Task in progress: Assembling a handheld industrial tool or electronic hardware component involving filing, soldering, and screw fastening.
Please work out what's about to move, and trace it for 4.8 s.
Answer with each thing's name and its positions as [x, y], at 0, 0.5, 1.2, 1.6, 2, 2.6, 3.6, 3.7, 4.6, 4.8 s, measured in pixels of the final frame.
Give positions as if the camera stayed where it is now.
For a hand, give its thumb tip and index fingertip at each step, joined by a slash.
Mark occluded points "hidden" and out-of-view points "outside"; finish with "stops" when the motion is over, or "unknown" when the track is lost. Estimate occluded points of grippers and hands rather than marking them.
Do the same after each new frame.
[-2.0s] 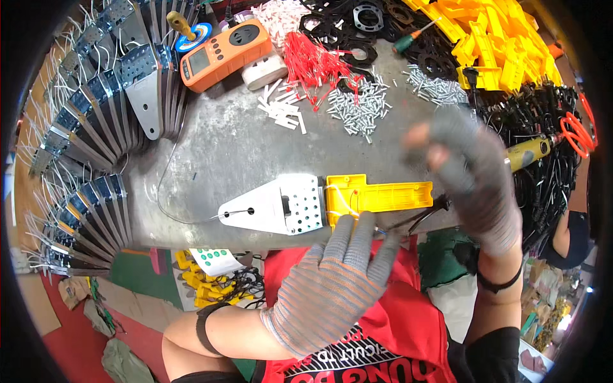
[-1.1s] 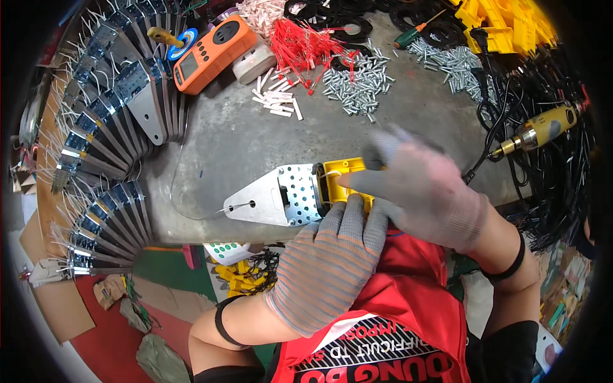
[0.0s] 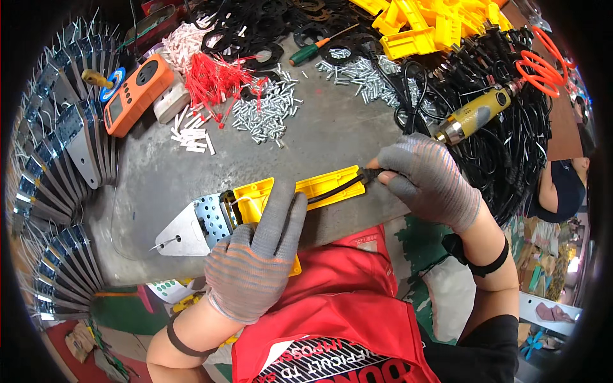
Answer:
yellow pipe welder body with metal heating plate: [235, 211] [233, 214] [244, 220] [252, 207] [242, 207] [244, 207] [246, 207] [247, 207] [252, 213] [242, 217]
yellow plastic housing cover: hidden hidden hidden hidden [465, 140] [308, 197] [283, 199] [284, 199] [284, 203] [275, 207]
black power cord: [412, 110] [410, 117] [399, 92] stops
few small silver screws: hidden hidden hidden hidden hidden hidden [285, 100] [284, 128] [309, 148] [347, 164]
left hand: [273, 240]/[299, 198] [281, 246]/[291, 204] [304, 252]/[295, 214] [298, 238]/[310, 200] [293, 235]/[303, 196] [281, 262]/[280, 244] [304, 269]/[301, 234] [305, 267]/[303, 235] [308, 270]/[307, 252] [304, 278]/[304, 252]
right hand: [383, 178]/[378, 168] [385, 195]/[370, 180] outside unknown

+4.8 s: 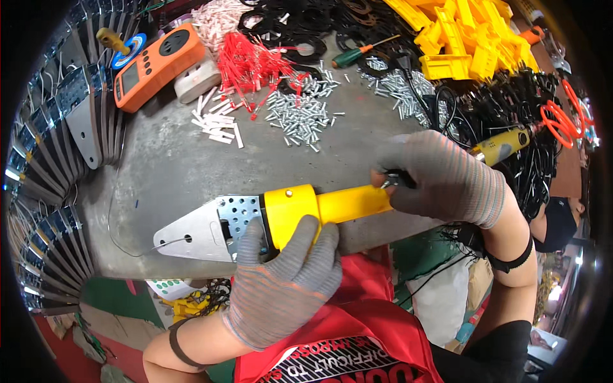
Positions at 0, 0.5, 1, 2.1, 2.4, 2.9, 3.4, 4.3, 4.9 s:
yellow pipe welder body with metal heating plate: [262, 218] [259, 219] [263, 215] [269, 209] [265, 210] [269, 204] [272, 202] [277, 198] [255, 214]
yellow plastic housing cover: [299, 213] [296, 212] [298, 207] [304, 202] [299, 203] [304, 197] [307, 197] [314, 201] [274, 202]
gold pneumatic screwdriver: [500, 147] [500, 147] [500, 147] [500, 147] [500, 147] [500, 147] [500, 147] [500, 147] [510, 190]
left hand: [320, 287]/[325, 262] [319, 289]/[324, 261] [318, 287]/[324, 259] [310, 265]/[337, 240] [308, 272]/[327, 250] [312, 269]/[337, 237] [311, 267]/[341, 236] [323, 250]/[349, 216] [374, 206]/[368, 185]
right hand: [393, 184]/[386, 177] [387, 224]/[390, 209] [400, 209]/[402, 193] [345, 291]/[344, 281] [355, 211]/[353, 183] [357, 104]/[351, 86] [348, 121]/[355, 109] [507, 171]/[496, 165] [507, 191]/[501, 149]

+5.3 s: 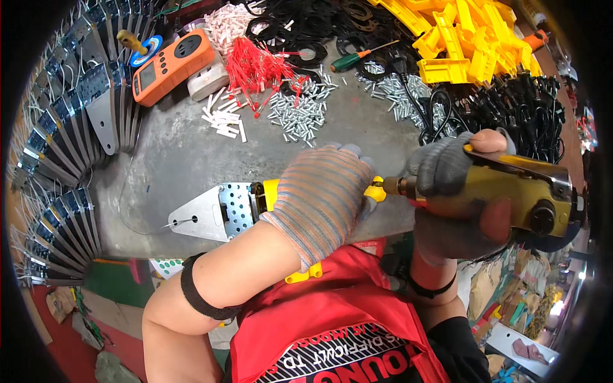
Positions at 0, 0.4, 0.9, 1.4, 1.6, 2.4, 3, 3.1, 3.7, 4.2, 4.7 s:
yellow pipe welder body with metal heating plate: [259, 201] [272, 202] [267, 201] [266, 203] [277, 202] [290, 168] [289, 161] [289, 161] [292, 168] [302, 201] [328, 286]
yellow plastic housing cover: [272, 193] [286, 194] [282, 193] [295, 193] [306, 192] [313, 165] [309, 162] [309, 160] [314, 165] [344, 183] hidden
gold pneumatic screwdriver: [493, 191] [482, 181] [480, 218] [475, 199] [473, 209] [403, 190] [371, 298] [394, 321] [501, 265] [472, 171] [478, 175]
left hand: [367, 202]/[362, 179] [359, 196]/[359, 185] [358, 195]/[360, 182] [318, 264]/[330, 237] [311, 270]/[326, 251] [326, 242]/[331, 212] [312, 241]/[327, 201] [312, 242]/[330, 202] [327, 243]/[340, 216] [351, 184]/[347, 157] [177, 358]/[228, 360]
right hand: [517, 209]/[485, 134] [476, 199]/[445, 124] [493, 251]/[471, 158] [480, 226]/[457, 141] [471, 228]/[455, 150] unknown

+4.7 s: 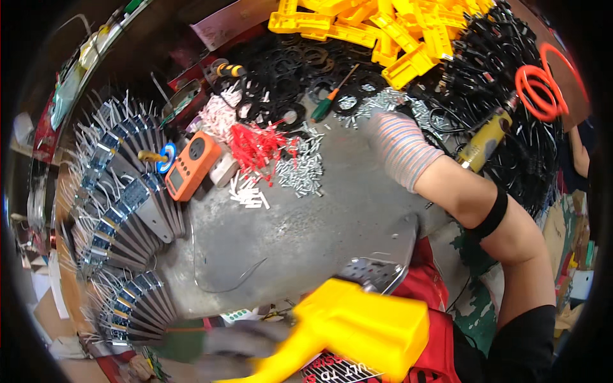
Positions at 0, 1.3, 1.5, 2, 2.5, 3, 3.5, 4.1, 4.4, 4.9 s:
yellow pipe welder body with metal heating plate: [354, 302] [319, 259] [320, 258] [321, 260] [325, 264] [328, 263] [325, 262] [327, 254] [320, 257] [326, 254]
gold pneumatic screwdriver: [484, 142] [484, 142] [484, 142] [484, 142] [484, 142] [484, 142] [484, 142] [484, 142] [484, 142] [489, 170]
few long silver screws: hidden [342, 239] [335, 241] [329, 244] [336, 267] [338, 267] [336, 265] hidden hidden hidden
left hand: [239, 372]/[281, 372] [349, 280]/[311, 218] [347, 279]/[310, 217] [348, 279]/[320, 214] [349, 280]/[326, 215] [353, 279]/[327, 215] [348, 278]/[328, 217] [354, 269]/[326, 216] [339, 262]/[321, 228] [338, 262]/[321, 224]
right hand: [382, 144]/[375, 141] [351, 251]/[347, 241] [343, 252]/[339, 239] [341, 260]/[348, 253] [348, 265]/[351, 255] [353, 274]/[349, 263] [347, 272]/[349, 257] [359, 276]/[342, 259] [500, 162]/[496, 154] [541, 158]/[488, 108]

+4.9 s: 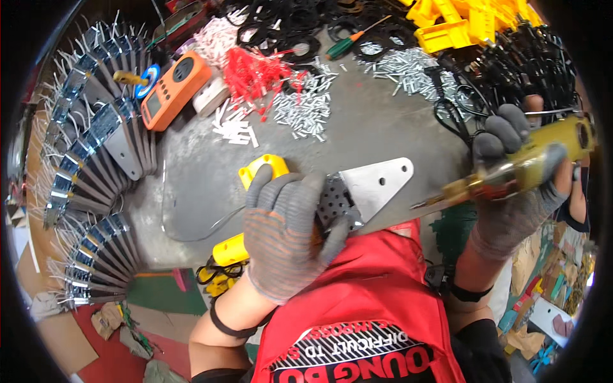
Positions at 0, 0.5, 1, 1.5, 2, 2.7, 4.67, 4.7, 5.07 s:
yellow pipe welder body with metal heating plate: [321, 213] [319, 218] [318, 221] [315, 216] [312, 202] [311, 199] [326, 229] stops
yellow plastic housing cover: [268, 170] [270, 171] [272, 173] [272, 170] [271, 183] [271, 182] hidden hidden hidden
gold pneumatic screwdriver: [522, 165] [422, 163] [426, 164] [415, 165] [437, 183] [433, 180] [424, 167] stops
left hand: [331, 224]/[323, 175] [332, 224]/[321, 175] [331, 225]/[321, 175] [335, 222]/[321, 171] [343, 234]/[337, 203] [353, 237]/[345, 186] [281, 266]/[265, 234] stops
right hand: [573, 176]/[537, 104] [450, 144]/[422, 126] [453, 147]/[427, 127] [445, 150]/[419, 129] [468, 160]/[435, 139] [462, 155]/[430, 137] [448, 141]/[427, 132] [449, 140]/[427, 131] [455, 139]/[429, 127]

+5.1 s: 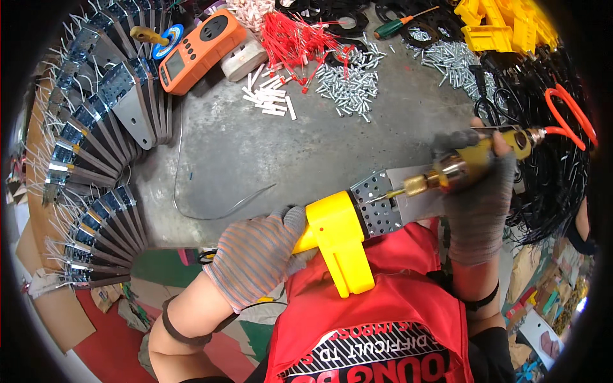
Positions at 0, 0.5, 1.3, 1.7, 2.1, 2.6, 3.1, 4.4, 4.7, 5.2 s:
yellow pipe welder body with metal heating plate: [355, 213] [348, 208] [337, 209] [341, 226] [332, 202] [336, 208] [362, 205] [106, 373] [159, 267] [172, 183]
yellow plastic housing cover: hidden hidden hidden [304, 238] [306, 210] [310, 213] [341, 218] [112, 362] [178, 255] [184, 167]
gold pneumatic screwdriver: [469, 163] [467, 185] [484, 182] [508, 182] [461, 163] [460, 166] [530, 137] [589, 218] [589, 218] hidden
black power cord: hidden hidden hidden hidden hidden hidden hidden [263, 166] [351, 9] outside
left hand: [309, 253]/[292, 215] [310, 254]/[289, 220] [302, 257]/[285, 216] [305, 276]/[314, 250] [305, 260]/[291, 217] [305, 259]/[282, 228] [327, 273]/[331, 252] outside/[63, 340] [190, 224]/[169, 201] [333, 225]/[341, 167]
right hand: [501, 142]/[477, 124] [498, 164]/[475, 144] [515, 165]/[488, 141] [548, 173]/[536, 141] [488, 141]/[465, 127] [484, 140]/[458, 125] [548, 144]/[545, 136] [253, 181]/[252, 167] [248, 0]/[254, 5] [205, 15]/[218, 13]

